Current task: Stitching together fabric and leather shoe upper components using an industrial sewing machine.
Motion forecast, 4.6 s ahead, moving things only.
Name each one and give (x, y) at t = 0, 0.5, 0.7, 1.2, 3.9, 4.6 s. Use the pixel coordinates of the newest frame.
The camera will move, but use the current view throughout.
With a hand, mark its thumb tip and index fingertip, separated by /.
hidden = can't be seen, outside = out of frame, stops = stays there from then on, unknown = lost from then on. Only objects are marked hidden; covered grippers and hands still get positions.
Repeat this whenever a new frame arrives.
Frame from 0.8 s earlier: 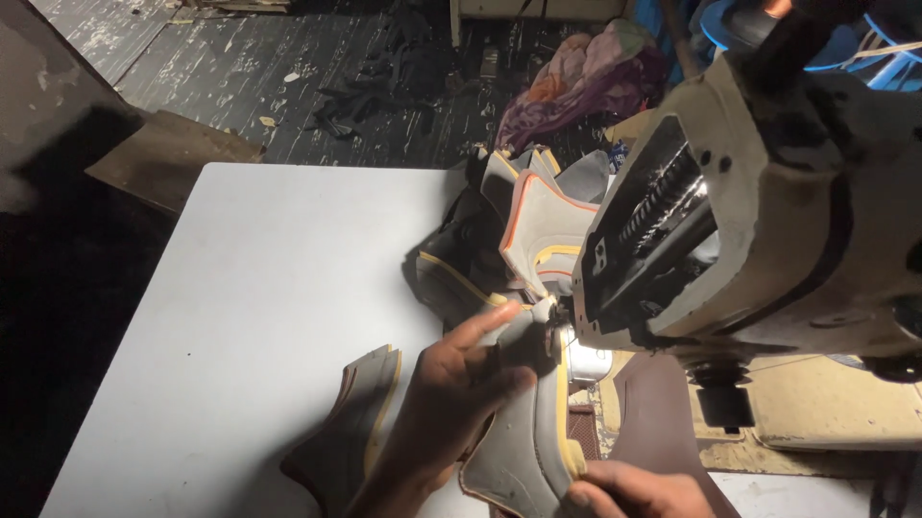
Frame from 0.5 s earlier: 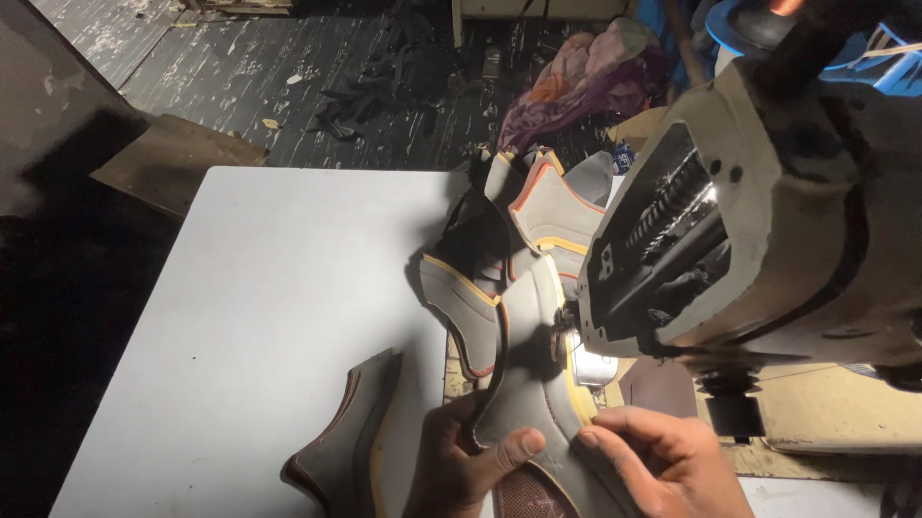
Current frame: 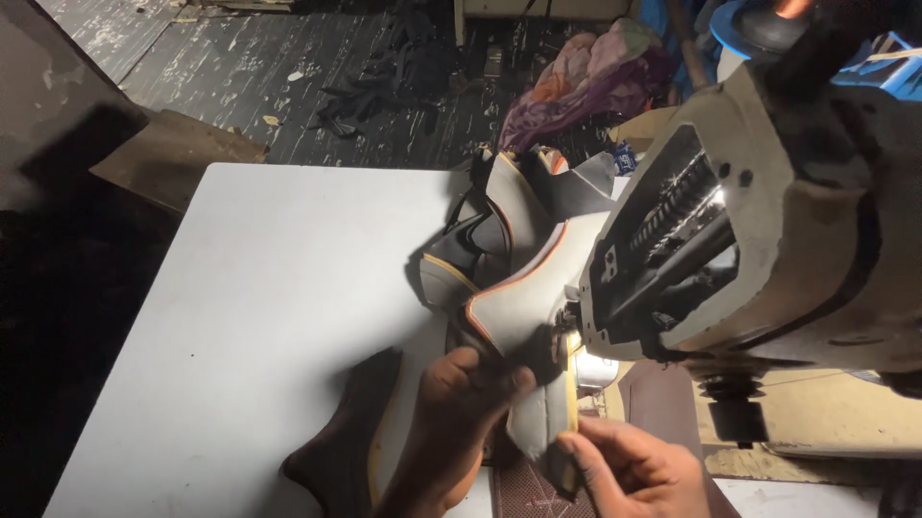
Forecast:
grey shoe upper with yellow trim: (533, 314) (518, 270) (513, 237) (516, 277) stops
grey shoe upper with yellow trim: (347, 437) (347, 437) (347, 437) (363, 436) (521, 438) (523, 330)
brown leather lining piece: (661, 406) (661, 406) (661, 406) (658, 443) hidden hidden
left hand: (525, 379)/(529, 357) (532, 349)/(536, 341) (530, 312)/(532, 307) (384, 460)/(336, 407) (526, 373)/(522, 326) (517, 378)/(516, 347)
right hand: (574, 442)/(570, 421) (569, 435)/(552, 427) (597, 448)/(589, 447) (677, 489)/(713, 482) unknown

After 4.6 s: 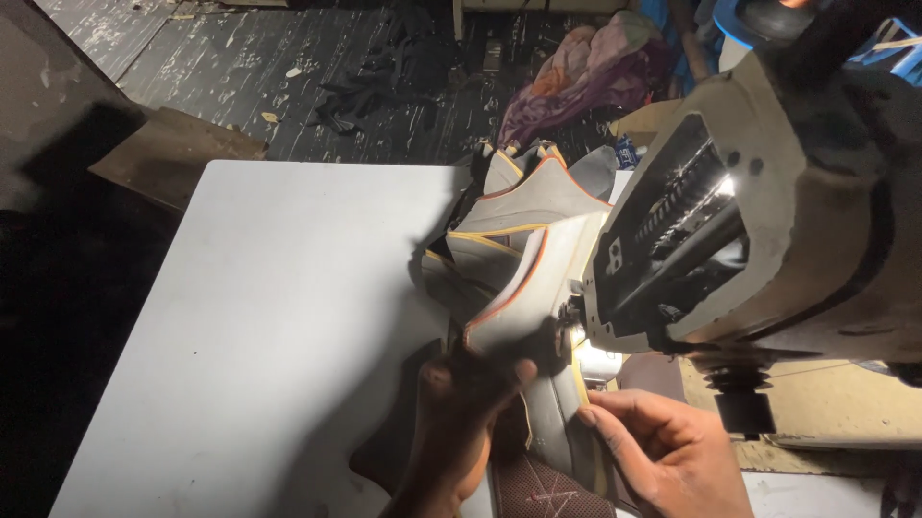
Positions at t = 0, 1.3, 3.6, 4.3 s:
grey shoe upper with yellow trim: (533, 319) (529, 286) stops
grey shoe upper with yellow trim: (392, 432) (425, 419) (542, 424) (539, 312)
brown leather lining piece: (651, 378) (652, 436) hidden hidden
left hand: (526, 370)/(524, 339) (452, 416)/(429, 381) (538, 379)/(530, 329) (520, 375)/(522, 357)
right hand: (592, 421)/(581, 405) (680, 477)/(709, 476) unknown

